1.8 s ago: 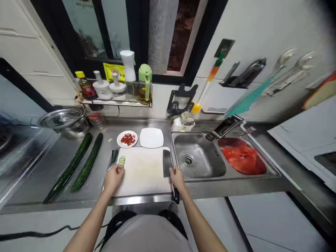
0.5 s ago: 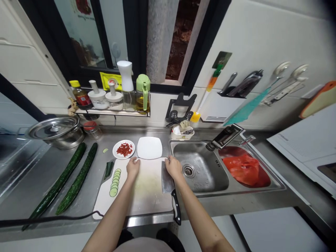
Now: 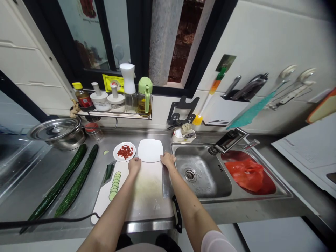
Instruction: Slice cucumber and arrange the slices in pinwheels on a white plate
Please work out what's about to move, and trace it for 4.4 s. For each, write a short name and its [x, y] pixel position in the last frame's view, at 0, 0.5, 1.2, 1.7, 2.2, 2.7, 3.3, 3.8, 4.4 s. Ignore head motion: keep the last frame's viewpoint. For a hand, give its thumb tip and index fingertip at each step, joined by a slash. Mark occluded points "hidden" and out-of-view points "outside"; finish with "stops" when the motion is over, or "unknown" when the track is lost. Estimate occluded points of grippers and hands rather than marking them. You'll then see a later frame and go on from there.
white square plate: [151, 150] [152, 151] [144, 182] stops
thin cucumber slice: [113, 195] [113, 195] [113, 195] [113, 195] [113, 195] [113, 195] [113, 195] [112, 195] [132, 188]
left hand: [139, 160]/[140, 160] [140, 161]/[139, 160] [128, 197]/[127, 196] [124, 199]/[124, 197] [125, 199]/[124, 198] [123, 199]/[122, 198] [110, 199]/[106, 197] [110, 198]/[107, 198] [131, 189]/[128, 188]
right hand: [162, 155]/[163, 157] [164, 157]/[165, 159] [160, 189]/[160, 190] [157, 191]/[157, 191] [157, 190]/[157, 191] [156, 190]/[156, 190] [157, 188]/[158, 183] [157, 190]/[157, 186] [144, 185]/[143, 183]

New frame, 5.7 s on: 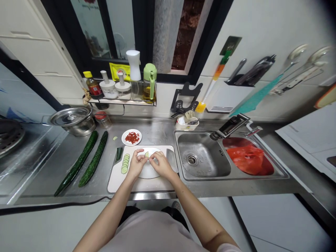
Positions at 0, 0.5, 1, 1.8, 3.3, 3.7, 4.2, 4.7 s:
right hand: [151, 159]/[150, 161] [150, 158]/[149, 160] [149, 156]/[149, 158] [151, 153]/[151, 152] [150, 155]/[150, 154] [150, 155]/[150, 154] [154, 158]/[153, 158] [159, 163]/[157, 163]

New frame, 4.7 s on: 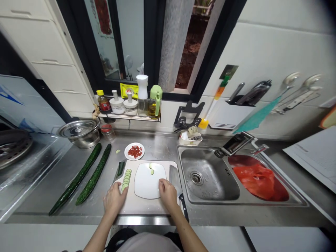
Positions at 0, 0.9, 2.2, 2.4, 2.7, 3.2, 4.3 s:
thin cucumber slice: [124, 187] [124, 188] [137, 179] [139, 177] [142, 178] [143, 178] [145, 180]
left hand: [125, 187]/[121, 185] [123, 186]/[123, 184] [137, 178]/[137, 175] [137, 176]/[136, 174] [139, 174]/[141, 172] [144, 179]/[143, 169] [145, 178]/[143, 174]
right hand: [161, 182]/[158, 181] [161, 185]/[158, 183] [140, 178]/[138, 177] [142, 176]/[140, 178] [144, 177]/[142, 177] [147, 180]/[147, 183] [147, 180]/[147, 181]

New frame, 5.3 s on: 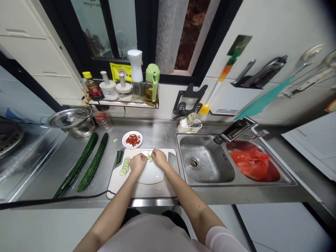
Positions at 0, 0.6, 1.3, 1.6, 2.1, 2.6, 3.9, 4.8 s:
left hand: [145, 157]/[145, 159] [146, 156]/[144, 156] [148, 155]/[147, 157] [149, 155]/[147, 157] [149, 155]/[147, 157] [149, 155]/[147, 157] [149, 155]/[148, 157] [125, 174]/[122, 169]
right hand: [153, 154]/[152, 155] [153, 154]/[152, 153] [154, 154]/[155, 153] [154, 154]/[155, 154] [154, 157]/[155, 157] [155, 156]/[156, 157] [159, 163]/[158, 165] [162, 171]/[159, 173]

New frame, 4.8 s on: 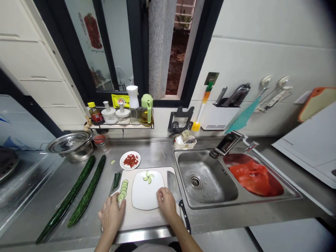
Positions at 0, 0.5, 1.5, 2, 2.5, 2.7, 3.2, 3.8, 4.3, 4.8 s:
thin cucumber slice: [120, 198] [120, 198] [143, 179] [145, 179] [145, 177] [146, 178] [147, 180] [156, 190] [156, 185] [157, 186]
left hand: [121, 199]/[118, 194] [119, 198]/[119, 197] [144, 179]/[141, 172] [144, 175]/[143, 171] [147, 178]/[142, 169] [147, 178]/[142, 168] [147, 178]/[143, 168] [155, 187]/[153, 180] [155, 186]/[156, 181] [155, 186]/[156, 184]
right hand: [160, 192]/[158, 195] [161, 191]/[159, 195] [147, 175]/[146, 177] [148, 177]/[147, 179] [149, 179]/[149, 181] [149, 179]/[149, 182] [150, 179]/[149, 182] [159, 189]/[157, 192] [160, 188]/[159, 188] [160, 192]/[158, 190]

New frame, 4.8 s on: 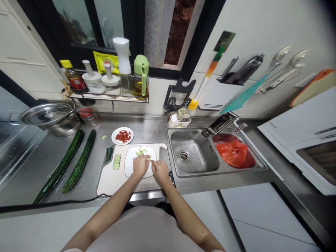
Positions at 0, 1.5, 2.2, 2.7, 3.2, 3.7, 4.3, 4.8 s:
thin cucumber slice: [116, 167] [116, 167] [116, 167] [116, 167] [116, 167] [116, 166] [124, 161] [134, 162]
left hand: [149, 159]/[150, 157] [150, 158]/[149, 157] [149, 158]/[149, 157] [134, 162]/[135, 160] [112, 170]/[110, 167] [115, 168]/[113, 167] [123, 161]/[121, 160] [132, 161]/[130, 159]
right hand: [153, 164]/[152, 162] [154, 164]/[152, 161] [155, 165]/[153, 161] [154, 166]/[153, 163] [156, 168]/[154, 164] [155, 168]/[153, 165] [147, 162]/[146, 163] [137, 159]/[136, 161]

